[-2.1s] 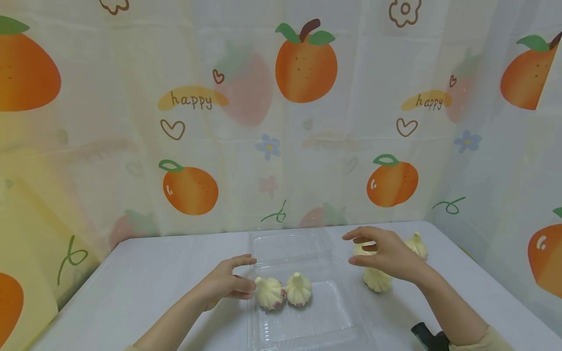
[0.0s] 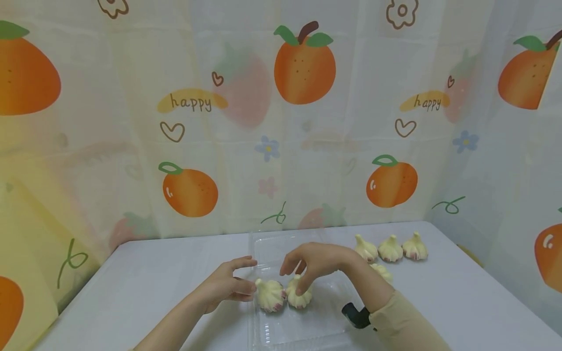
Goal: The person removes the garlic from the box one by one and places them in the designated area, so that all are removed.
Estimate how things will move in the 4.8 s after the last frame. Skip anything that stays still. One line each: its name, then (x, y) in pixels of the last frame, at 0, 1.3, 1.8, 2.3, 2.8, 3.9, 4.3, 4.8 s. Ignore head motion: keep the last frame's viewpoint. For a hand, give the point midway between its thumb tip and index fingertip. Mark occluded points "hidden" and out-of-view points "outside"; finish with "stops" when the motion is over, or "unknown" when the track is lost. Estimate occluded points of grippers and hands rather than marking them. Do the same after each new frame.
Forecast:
white garlic bulb: (299, 293) (306, 299) (305, 295) (304, 284) (315, 267) (362, 254) (379, 253) (393, 256)
right hand: (284, 284) (296, 297) (295, 293) (295, 284) (304, 266) (351, 251) (367, 250) (380, 251)

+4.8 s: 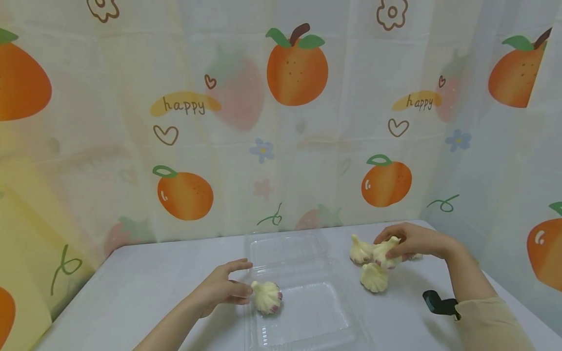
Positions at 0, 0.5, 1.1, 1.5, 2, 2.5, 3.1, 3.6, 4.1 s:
white garlic bulb: (387, 254) (396, 258) (401, 267) (402, 270) stops
right hand: (375, 250) (383, 255) (388, 264) (388, 266) (389, 268) (389, 268) (376, 249) (343, 236) (299, 239)

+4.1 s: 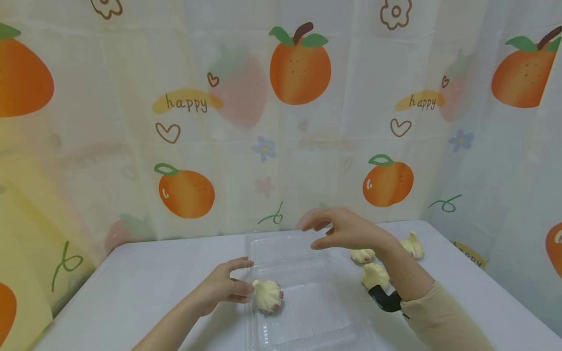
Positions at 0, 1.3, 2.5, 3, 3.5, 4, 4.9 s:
white garlic bulb with purple patches: (269, 296) (269, 296) (268, 300) (270, 301) (270, 294) (274, 282) (301, 252)
right hand: (301, 239) (259, 284) (267, 301) (267, 300) (267, 294) (270, 286) (295, 256)

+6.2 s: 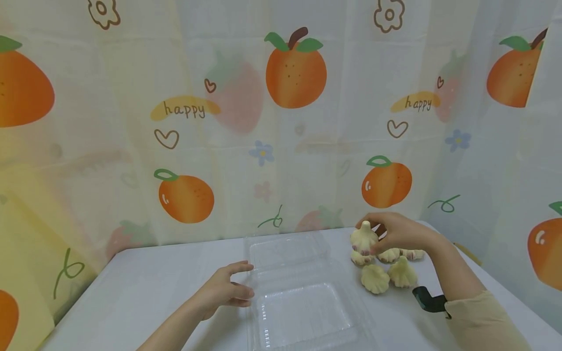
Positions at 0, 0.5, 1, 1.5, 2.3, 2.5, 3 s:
white garlic bulb with purple patches: (364, 239) (392, 240) (417, 247) (426, 259) (428, 264) (427, 265) hidden
right hand: (356, 242) (383, 241) (407, 247) (422, 255) (423, 263) (421, 263) unknown

